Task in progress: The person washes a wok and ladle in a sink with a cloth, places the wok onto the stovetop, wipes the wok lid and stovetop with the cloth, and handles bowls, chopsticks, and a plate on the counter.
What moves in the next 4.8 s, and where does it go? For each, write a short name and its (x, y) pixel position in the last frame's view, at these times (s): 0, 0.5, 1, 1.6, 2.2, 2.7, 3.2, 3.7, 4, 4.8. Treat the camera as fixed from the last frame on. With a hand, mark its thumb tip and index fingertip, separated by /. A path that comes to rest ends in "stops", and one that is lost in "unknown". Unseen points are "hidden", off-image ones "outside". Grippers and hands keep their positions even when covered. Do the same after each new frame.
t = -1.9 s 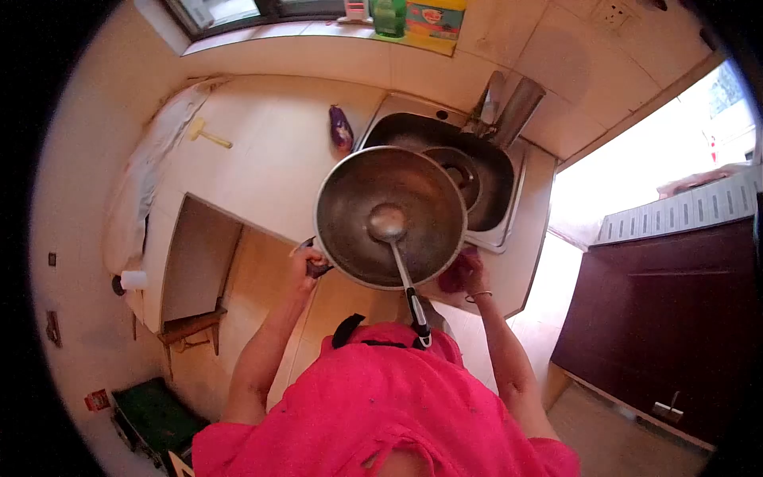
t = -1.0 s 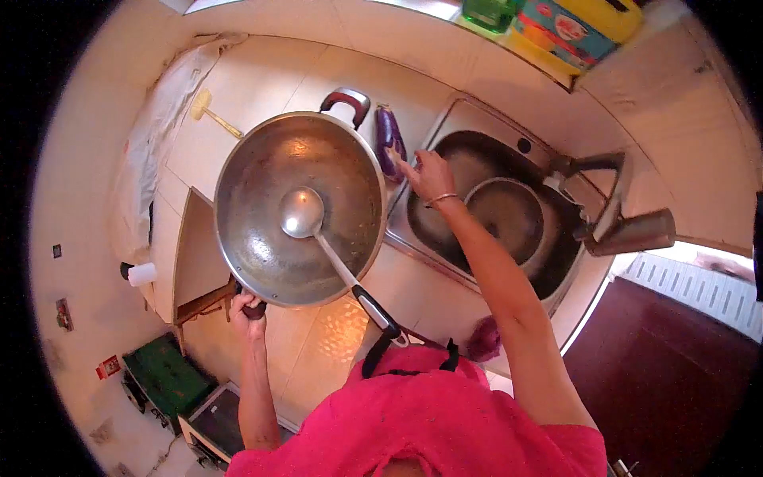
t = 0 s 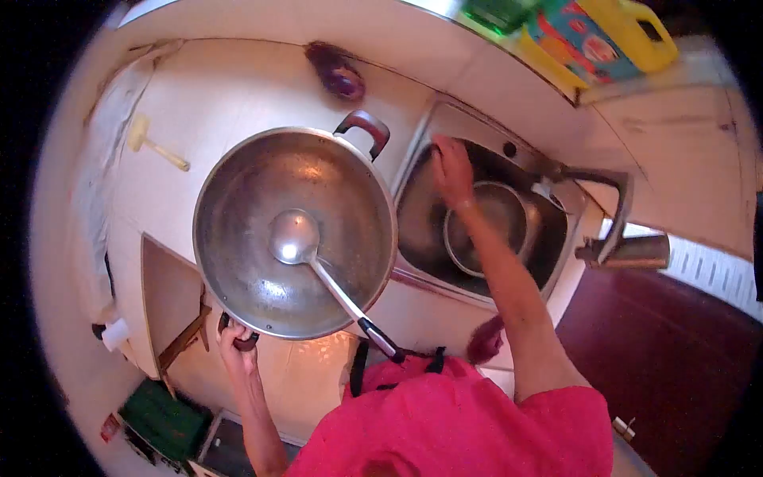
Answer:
dark metal wok: (294, 233) (426, 200) (450, 202) (442, 196) (435, 194) (433, 201) (439, 211) stops
steel ladle with black handle: (330, 283) (474, 249) (522, 234) (546, 254) (539, 271) (556, 295) (571, 301) (551, 291) (531, 287) (563, 301)
left hand: (238, 329)/(234, 310) (352, 275)/(340, 273) (385, 271)/(376, 270) (378, 265)/(371, 264) (368, 263)/(363, 264) (362, 269)/(359, 269) (372, 274)/(369, 276) (374, 273)/(371, 277) (373, 273)/(370, 275) (369, 271)/(365, 275)
right hand: (436, 158)/(437, 138) (478, 247)/(483, 228) (482, 246)/(483, 231) (507, 280)/(500, 289) (511, 280)/(511, 288) (524, 296)/(521, 309) (520, 281)/(526, 285) (529, 295)/(532, 300) (510, 280)/(510, 291) (535, 301)/(535, 310)

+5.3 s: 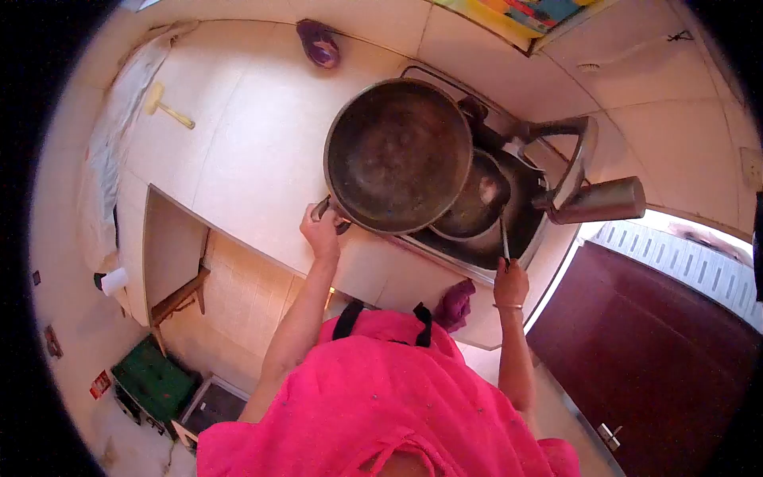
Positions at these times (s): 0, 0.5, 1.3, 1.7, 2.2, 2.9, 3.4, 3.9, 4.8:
dark metal wok: (398, 156) (400, 155) (398, 157) (396, 156) (395, 166) (400, 176) (413, 176) (415, 178) (419, 173)
steel ladle with black handle: (502, 223) (486, 229) (506, 215) (488, 216) (478, 226) stops
dark scouring pad: hidden hidden hidden hidden hidden (439, 171) (365, 164) (414, 192) (380, 209)
left hand: (334, 207)/(330, 208) (333, 209)/(329, 210) (332, 210)/(329, 212) (332, 213)/(328, 214) (334, 225)/(330, 226) (347, 239)/(343, 234) (357, 232)/(353, 232) (357, 231)/(353, 229) (360, 227)/(357, 225)
right hand: (502, 258)/(508, 265) (490, 252)/(483, 264) (501, 262)/(508, 267) (487, 244)/(493, 249) (433, 222)/(438, 209) (432, 185)/(434, 167) (363, 169)/(358, 156) (410, 199)/(409, 183) (379, 217)/(377, 201)

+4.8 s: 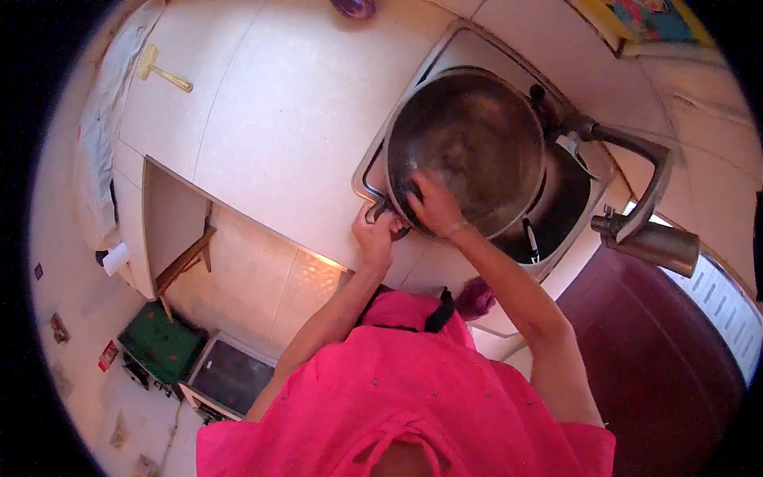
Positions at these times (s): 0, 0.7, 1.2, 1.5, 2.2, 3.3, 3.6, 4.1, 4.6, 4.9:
dark scouring pad: (414, 188) (410, 183) (416, 115) (518, 143) (494, 195) (512, 209) (513, 178) (497, 104) (466, 179) (463, 146)
left hand: (391, 211)/(388, 209) (392, 208)/(388, 205) (393, 197)/(391, 194) (392, 197)/(387, 192) (392, 194)/(385, 187) (391, 193)/(385, 189) (394, 196)/(388, 190) (393, 201)/(389, 197) stops
right hand: (412, 198)/(410, 179) (401, 193)/(404, 178) (420, 123)/(415, 116) (510, 151)/(509, 140) (485, 204)/(488, 194) (510, 224)/(508, 206) (509, 183)/(509, 166) (494, 115)/(500, 98) (478, 185)/(464, 173) (462, 158)/(457, 142)

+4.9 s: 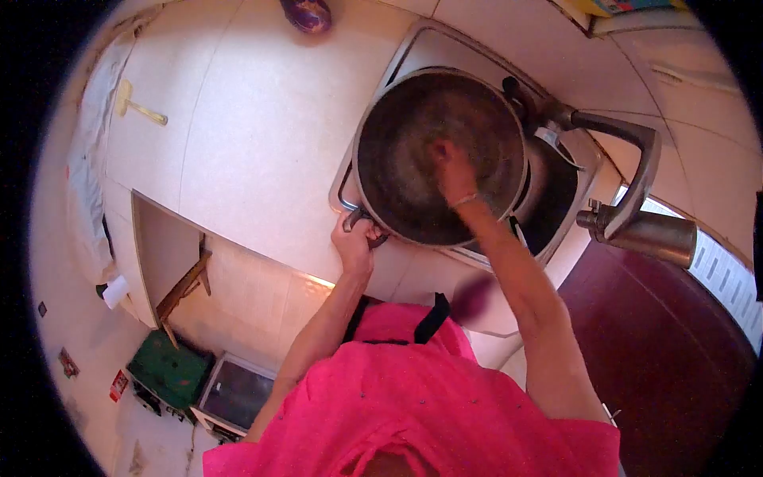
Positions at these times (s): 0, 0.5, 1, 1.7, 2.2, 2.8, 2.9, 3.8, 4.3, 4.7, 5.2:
dark metal wok: (441, 157) (440, 155) (444, 152) (427, 140) (353, 131) (353, 129) (366, 133) (406, 116) (409, 127) (414, 136) (404, 135)
dark scouring pad: (440, 151) (408, 96) (425, 192) (497, 156) (493, 199) (481, 210) (482, 211) (477, 175) (466, 132) (451, 81) (461, 183)
left hand: (369, 221)/(365, 218) (370, 220)/(366, 217) (370, 214)/(367, 214) (349, 208)/(339, 207) (275, 229)/(260, 231) (262, 265)/(247, 272) (268, 271)/(254, 281) (332, 207)/(324, 213) (344, 213)/(341, 217) (353, 221)/(349, 225) (338, 218)/(335, 221)
right hand: (441, 164)/(434, 148) (396, 98)/(411, 89) (432, 202)/(421, 191) (495, 161)/(498, 143) (487, 207)/(491, 189) (479, 217)/(483, 199) (480, 218)/(483, 200) (472, 188)/(472, 172) (475, 191)/(479, 178) (438, 86)/(452, 72) (468, 194)/(461, 176)

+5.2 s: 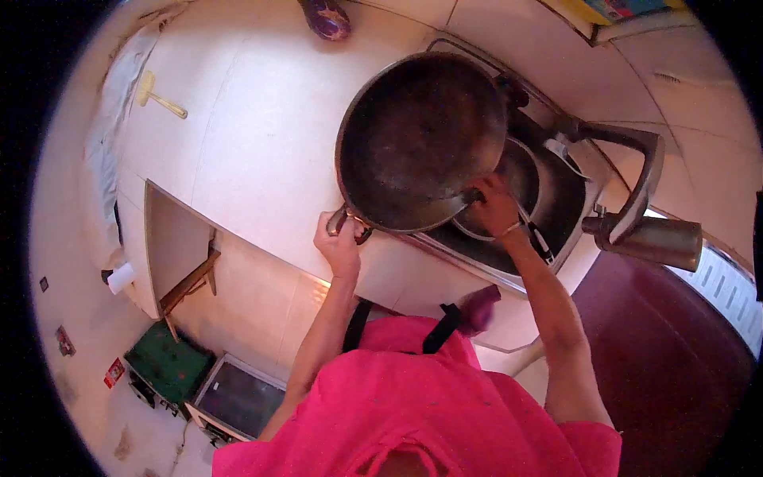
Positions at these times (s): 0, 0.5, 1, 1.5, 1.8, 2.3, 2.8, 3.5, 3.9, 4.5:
dark metal wok: (421, 142) (428, 144) (419, 132) (435, 138) (435, 137) (432, 136) (453, 131) (409, 185) (351, 244) (314, 322)
purple cloth: (477, 310) (477, 310) (477, 310) (477, 310) (477, 310) (477, 310) (477, 310) (468, 317) (411, 142) (320, 317)
dark scouring pad: (473, 194) (497, 196) (476, 113) (469, 133) (464, 145) (456, 167) (477, 186) hidden hidden hidden
left hand: (351, 217)/(348, 219) (357, 220)/(355, 224) (353, 216)/(350, 220) (358, 213)/(352, 219) (360, 215)/(354, 218) (357, 217)/(352, 219) (359, 211)/(351, 216) (291, 263)/(281, 272) (264, 304)/(250, 305) (266, 371)/(256, 373)
right hand: (479, 205)/(473, 187) (484, 200)/(492, 183) (474, 125)/(468, 111) (494, 211)/(501, 200) (473, 151)/(485, 132) (450, 176)/(447, 159) (476, 197)/(475, 174) (468, 312)/(474, 298) (409, 146)/(429, 125) (348, 315)/(329, 307)

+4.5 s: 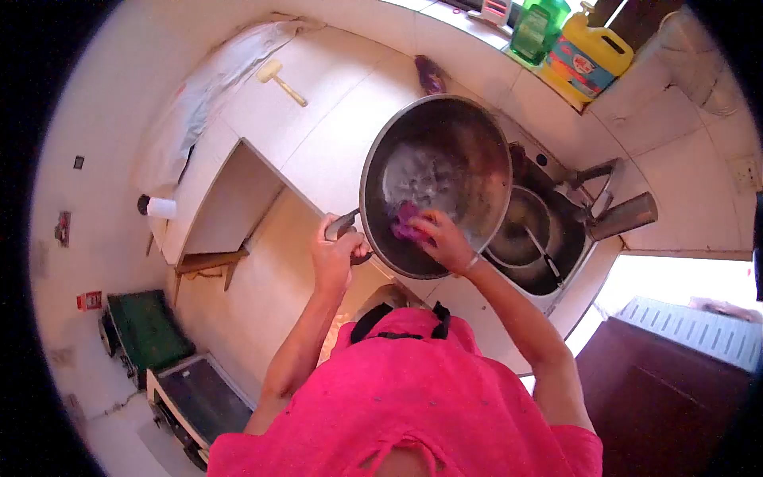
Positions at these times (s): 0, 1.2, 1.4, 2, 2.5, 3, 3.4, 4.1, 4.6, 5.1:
dark metal wok: (436, 186) (230, 331) (202, 349) (185, 389) (176, 398) (179, 429) (181, 445) (183, 459) (180, 454) (174, 431)
purple cloth: (410, 223) (249, 279) (250, 349) (226, 375) (176, 370) (168, 392) (173, 412) (179, 423) (157, 411) (149, 399)
glass wok lid with black handle: hidden hidden hidden (174, 428) (174, 428) (174, 428) (174, 428) (173, 422) (154, 420) (147, 412)
left hand: (360, 234)/(350, 231) (226, 380)/(221, 383) (211, 390)/(207, 393) (204, 420)/(202, 422) (194, 423)/(193, 426) (195, 449)/(196, 451) (191, 459)/(192, 462) (182, 464)/(183, 467) (186, 463)/(189, 467) (184, 443)/(187, 446)
right hand: (423, 239)/(415, 224) (260, 279)/(244, 277) (260, 353)/(247, 344) (226, 369)/(224, 377) (178, 369)/(173, 372) (159, 391)/(163, 393) (166, 415)/(168, 416) (177, 426)/(177, 424) (155, 415)/(156, 415) (147, 404)/(148, 404)

